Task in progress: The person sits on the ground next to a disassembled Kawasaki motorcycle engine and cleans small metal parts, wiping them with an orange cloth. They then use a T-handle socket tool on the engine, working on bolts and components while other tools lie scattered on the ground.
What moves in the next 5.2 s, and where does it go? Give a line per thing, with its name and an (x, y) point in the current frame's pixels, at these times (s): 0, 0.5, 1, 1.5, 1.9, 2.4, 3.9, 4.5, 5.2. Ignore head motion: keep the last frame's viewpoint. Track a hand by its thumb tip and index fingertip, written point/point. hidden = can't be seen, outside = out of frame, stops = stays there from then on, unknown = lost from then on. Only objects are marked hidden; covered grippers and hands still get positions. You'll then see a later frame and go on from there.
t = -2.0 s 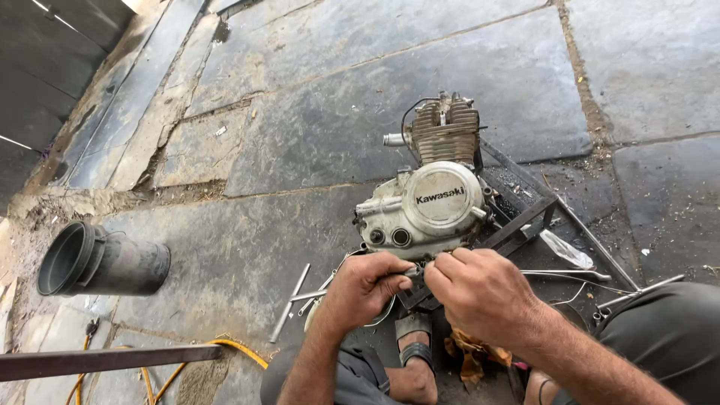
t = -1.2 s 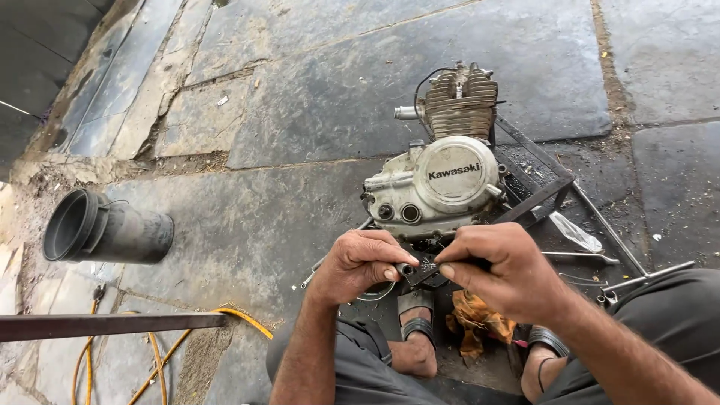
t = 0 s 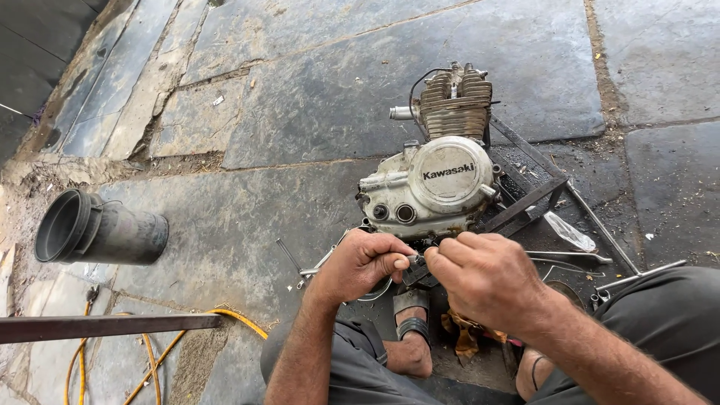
T-handle socket wrench: (351, 267) (323, 274) (326, 266) (354, 258) (358, 262) (320, 268) (320, 269) (359, 264) (323, 252)
thin metal wire: (551, 262) (552, 272) (508, 282) (560, 267) (553, 271) (542, 288) (499, 297) (551, 294) (532, 293)
left hand: (409, 261)/(412, 256) (416, 264)/(410, 255) (408, 275)/(411, 263) (385, 273)/(395, 257) (392, 271)/(401, 260) (411, 270)/(408, 264) (415, 277)/(413, 266) (379, 281)/(388, 257) (396, 279)/(395, 257)
right hand: (450, 269)/(432, 253) (434, 253)/(438, 251) (464, 254)/(460, 249) (451, 264)/(432, 254) (437, 278)/(419, 259) (435, 272)/(436, 274) (445, 276)/(438, 275) (425, 272)/(427, 267) (421, 283)/(427, 283)

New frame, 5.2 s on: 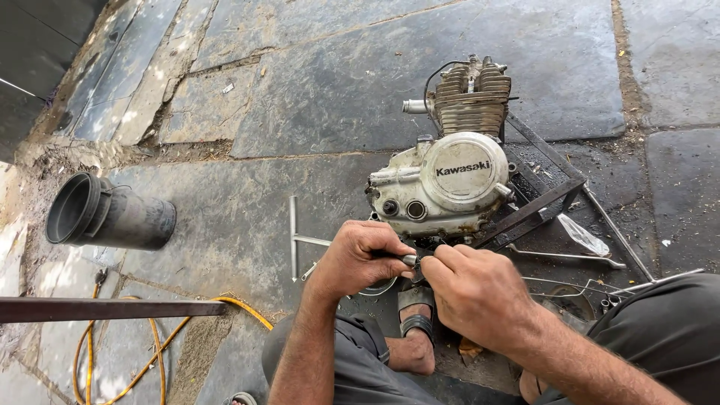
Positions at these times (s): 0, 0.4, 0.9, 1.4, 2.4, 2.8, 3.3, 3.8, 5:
T-handle socket wrench: (335, 245) (339, 245) (348, 248) (342, 262) (341, 259) (343, 270) (349, 269) (336, 275) (333, 268)
thin metal wire: (551, 295) (598, 242) (581, 275) (571, 290) (493, 277) (469, 282) (559, 248) (561, 262) (604, 300)
left hand: (409, 275)/(409, 253) (415, 281)/(423, 260) (413, 278)/(415, 254) (422, 265)/(420, 246) (429, 277)/(432, 258) (425, 259)/(425, 242) (423, 262)/(430, 249) (423, 265)/(419, 256) (424, 271)/(423, 261)
right hand: (436, 280)/(441, 280) (470, 260)/(463, 250) (445, 270)/(441, 263) (452, 268)/(452, 271) (462, 260)/(458, 259) (457, 240)/(453, 231) (453, 251)/(451, 244) (458, 259)/(458, 269) (446, 263)/(448, 268)

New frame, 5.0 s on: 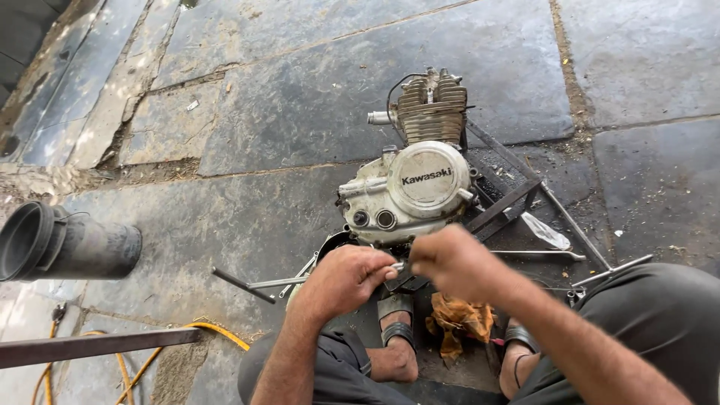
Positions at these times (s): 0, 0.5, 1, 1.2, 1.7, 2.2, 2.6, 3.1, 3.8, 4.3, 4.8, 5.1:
T-handle socket wrench: (306, 279) (306, 272) (333, 263) (330, 265) (324, 266) (328, 257) (323, 247) (308, 251) (324, 277) (344, 283) (332, 288) (328, 292)
orange cloth: (460, 321) (460, 321) (460, 321) (460, 321) (460, 321) (460, 321) (460, 321) (438, 318) (388, 312) hidden hidden hidden
thin metal wire: (546, 288) (472, 297) (537, 244) (554, 238) (565, 227) (508, 276) (488, 306) (464, 344) stops
left hand: (394, 275)/(393, 266) (396, 274)/(396, 263) (361, 290)/(371, 261) (349, 290)/(362, 261) (346, 272)/(358, 254) (344, 265)/(356, 243) (341, 245)/(350, 227) (327, 246)/(340, 225) (374, 243)/(378, 224) (403, 262)/(412, 239) (411, 267)/(417, 244) (413, 265)/(419, 244)
right hand: (416, 267)/(418, 271) (431, 269)/(425, 268) (516, 227)/(511, 221) (518, 232)/(518, 228) (531, 214)/(532, 213) (496, 215)/(502, 220) (478, 282)/(482, 285) (464, 297)/(474, 291) (514, 224)/(515, 220) (432, 252)/(431, 241) (435, 253)/(425, 229) (428, 252)/(425, 247)

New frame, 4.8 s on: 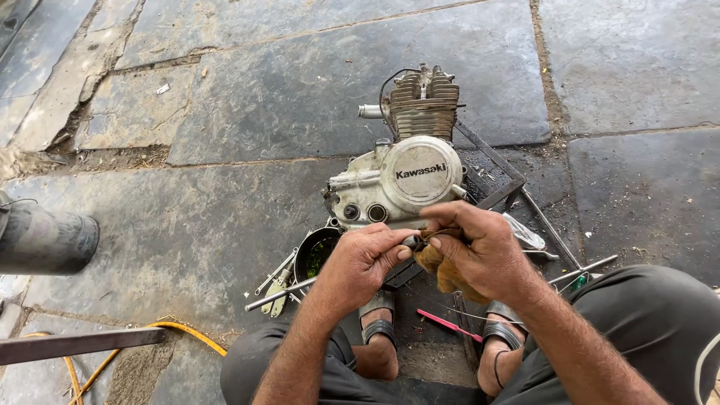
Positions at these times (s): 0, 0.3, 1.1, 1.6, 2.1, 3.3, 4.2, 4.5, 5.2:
T-handle socket wrench: (332, 273) (328, 277) (324, 276) (323, 275) (319, 289) (333, 287) (307, 323) (298, 332) (282, 332)
orange cloth: (448, 270) (433, 268) (411, 287) (368, 314) hidden hidden (435, 362) (427, 369) outside
left hand: (412, 254)/(418, 232) (415, 252)/(420, 232) (409, 250)/(416, 231) (414, 259)/(421, 243) (406, 257)/(409, 240) (411, 271)/(406, 268) (389, 292)/(385, 280) (386, 307)/(378, 292) (367, 305)/(355, 295)
right hand: (434, 242)/(426, 218) (428, 240)/(426, 235) (426, 243)/(422, 234) (434, 242)/(432, 233) (423, 247)/(417, 238) (425, 273)/(426, 260) (397, 285)/(400, 283) (388, 290)/(393, 290) (398, 291)/(400, 282)

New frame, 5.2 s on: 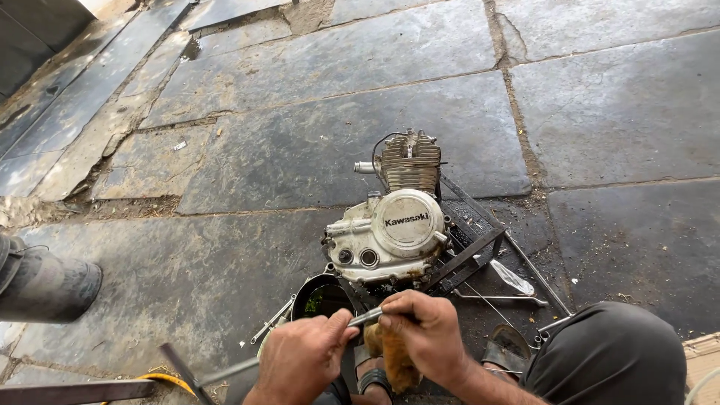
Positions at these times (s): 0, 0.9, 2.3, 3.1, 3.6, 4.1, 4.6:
T-handle socket wrench: (276, 354) (283, 348) (292, 337) (289, 345) (267, 306) (300, 298) (310, 296)
orange cloth: (394, 353) (401, 359) (403, 361) (412, 374) (458, 366) (450, 311) (448, 320)
left hand: (354, 331)/(344, 322) (372, 331)/(371, 303) (378, 327)/(385, 297) (379, 330)/(380, 305) (352, 295)/(355, 284) (340, 285)/(333, 270) (350, 290)/(344, 271)
right hand: (382, 318)/(385, 310) (386, 324)/(393, 320) (398, 317)/(400, 314) (398, 324)/(401, 321) (465, 281)/(463, 275) (474, 257)/(471, 244) (467, 262)/(457, 245)

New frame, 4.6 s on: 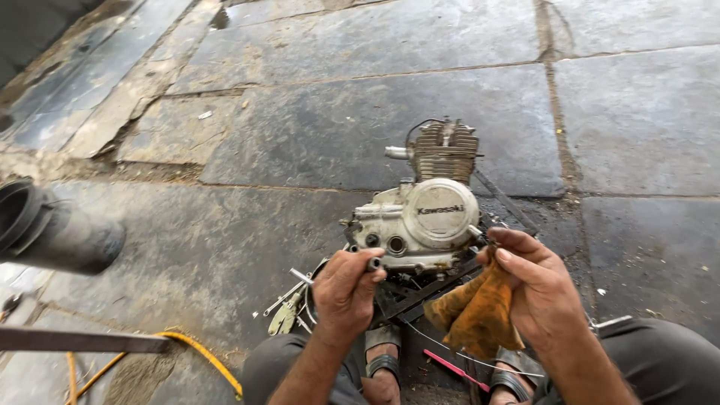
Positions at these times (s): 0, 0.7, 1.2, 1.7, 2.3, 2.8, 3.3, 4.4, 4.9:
T-handle socket wrench: (343, 272) (352, 280) (349, 289) (354, 320) (401, 339) (399, 326) (450, 371) (395, 336) (426, 282)
orange cloth: (478, 309) (452, 310) (492, 275) (428, 290) (491, 263) (411, 319) (460, 311) (355, 243) (352, 129)
left hand: (385, 270)/(379, 251) (410, 289)/(404, 263) (404, 276)/(401, 253) (441, 303)/(438, 284) (422, 282)/(427, 273) (396, 268)/(395, 250) (476, 341)/(452, 258) (320, 234)/(350, 225) (366, 140)/(359, 131)
right hand: (504, 253)/(495, 234) (470, 285)/(467, 270) (536, 249)/(528, 231) (435, 300)/(422, 272) (508, 266)/(495, 250) (406, 341)/(402, 343) (487, 274)/(461, 272) (424, 378)/(413, 358) (461, 378)/(465, 379)

